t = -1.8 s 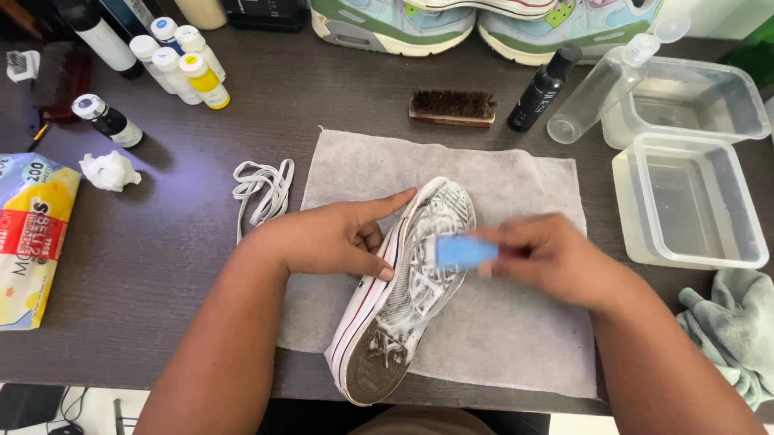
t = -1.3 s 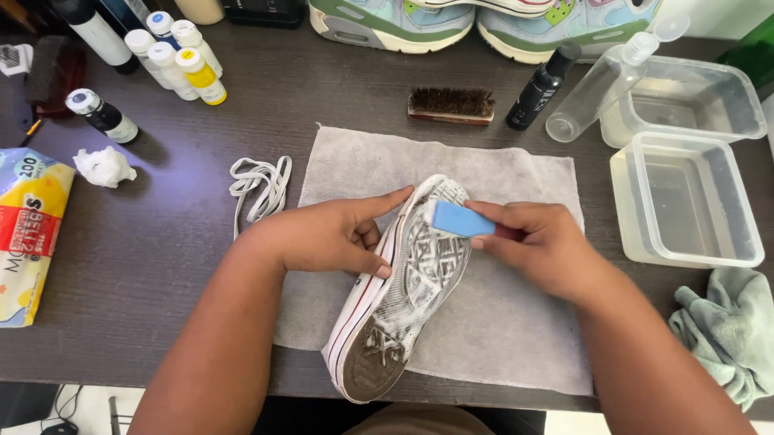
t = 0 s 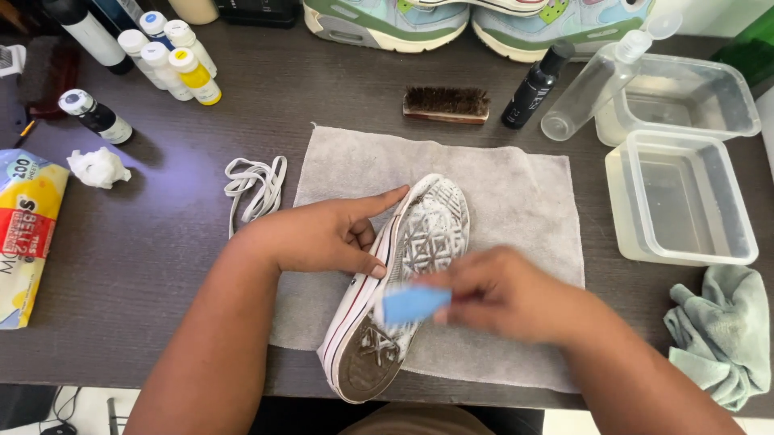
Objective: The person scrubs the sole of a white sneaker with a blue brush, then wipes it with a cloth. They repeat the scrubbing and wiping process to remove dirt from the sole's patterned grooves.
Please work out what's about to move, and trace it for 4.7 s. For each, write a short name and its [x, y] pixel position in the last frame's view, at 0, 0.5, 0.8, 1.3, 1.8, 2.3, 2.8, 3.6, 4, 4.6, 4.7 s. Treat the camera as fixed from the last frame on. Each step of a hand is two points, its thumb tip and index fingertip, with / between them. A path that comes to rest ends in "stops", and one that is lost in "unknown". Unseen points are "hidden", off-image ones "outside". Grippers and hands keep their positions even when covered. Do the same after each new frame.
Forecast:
blue scrub brush: [423, 302] [410, 311] [445, 228] [433, 256] [417, 307] [425, 292] [449, 253] [441, 256] [436, 272] [471, 185] [446, 212]
right hand: [436, 313]/[412, 287] [421, 326]/[397, 288] [447, 257]/[443, 221] [438, 276]/[427, 247] [427, 316]/[405, 287] [427, 306]/[414, 282] [457, 268]/[443, 238] [446, 274]/[432, 243] [442, 287]/[427, 251] [479, 207]/[479, 169] [455, 233]/[450, 199]

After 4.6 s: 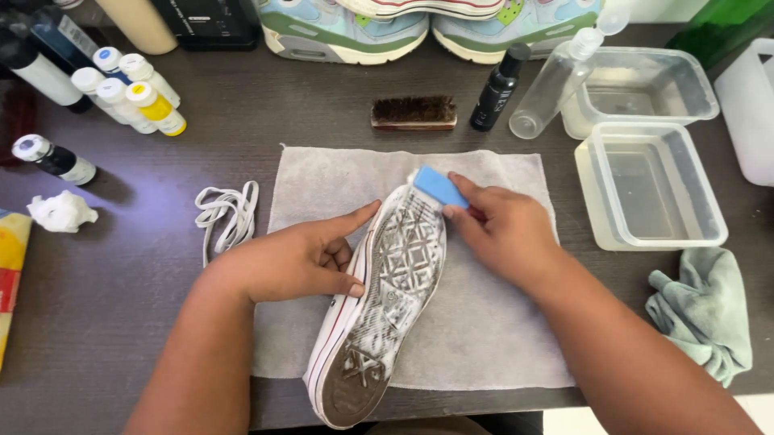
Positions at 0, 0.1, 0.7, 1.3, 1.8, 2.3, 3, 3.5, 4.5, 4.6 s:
blue scrub brush: [445, 192] [422, 222] [450, 210] [416, 250] [435, 249] [439, 208] [433, 264] [406, 275] [406, 295] [385, 332]
right hand: [454, 213]/[451, 176] [432, 243]/[424, 209] [457, 228]/[452, 193] [424, 268]/[413, 234] [439, 263]/[431, 240] [448, 229]/[442, 188] [438, 283]/[442, 265] [418, 294]/[403, 260] [414, 309]/[397, 273] [398, 343]/[373, 309]

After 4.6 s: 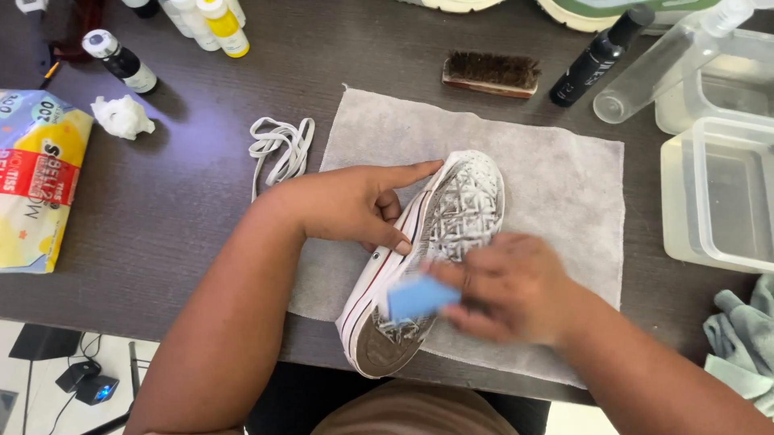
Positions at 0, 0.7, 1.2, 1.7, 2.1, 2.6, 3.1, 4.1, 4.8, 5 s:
blue scrub brush: [429, 295] [442, 304] [489, 246] [460, 260] [449, 282] [489, 232] [502, 218] [464, 241] [481, 190] [476, 262]
right hand: [440, 308]/[421, 269] [454, 310]/[434, 278] [495, 261]/[485, 225] [471, 273]/[456, 237] [458, 295]/[444, 256] [492, 253]/[486, 212] [499, 236]/[500, 187] [467, 257]/[457, 214] [483, 215]/[488, 174] [475, 278]/[480, 266]

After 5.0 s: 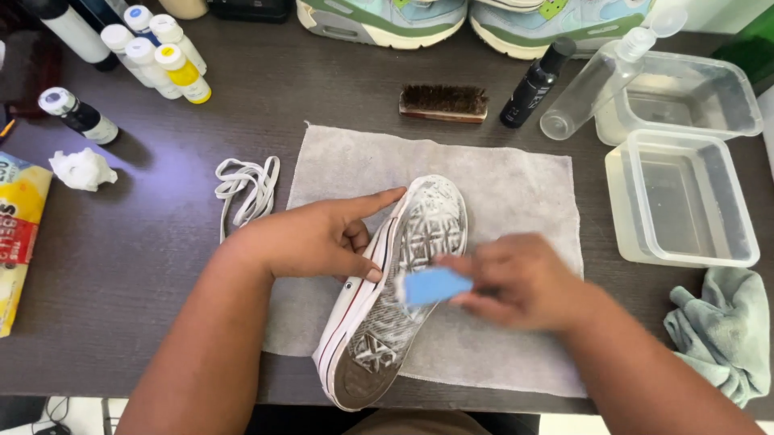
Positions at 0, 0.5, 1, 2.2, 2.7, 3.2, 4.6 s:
blue scrub brush: [443, 284] [468, 230] [465, 207] [460, 187] [435, 200] [438, 254] [429, 245]
right hand: [443, 300]/[447, 287] [472, 248]/[469, 220] [470, 227]/[468, 190] [465, 208]/[466, 173] [441, 224]/[443, 188] [444, 271]/[435, 231] [435, 268]/[430, 230]

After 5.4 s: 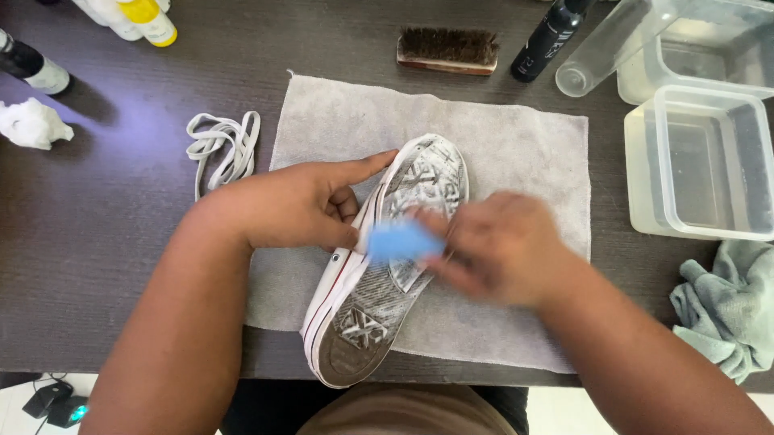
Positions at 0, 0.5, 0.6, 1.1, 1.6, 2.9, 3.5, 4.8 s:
blue scrub brush: [411, 242] [436, 284] [461, 215] [425, 209] [429, 258] [467, 177] [435, 156] [421, 180]
right hand: [424, 258]/[412, 226] [448, 297]/[429, 257] [467, 236]/[460, 193] [433, 234]/[428, 195] [438, 270]/[426, 235] [473, 204]/[474, 162] [442, 184]/[446, 141] [428, 208]/[428, 171]

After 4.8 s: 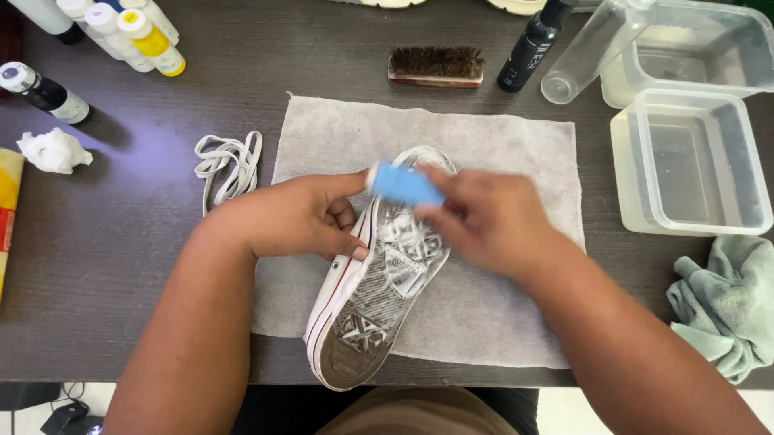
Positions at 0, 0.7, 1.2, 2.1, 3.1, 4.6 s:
blue scrub brush: [414, 188] [462, 172] [438, 176] [403, 256] [438, 237] [456, 219]
right hand: [421, 214]/[419, 180] [464, 194]/[466, 156] [444, 200]/[442, 158] [410, 273]/[402, 236] [443, 257]/[432, 216] [458, 239]/[460, 206]

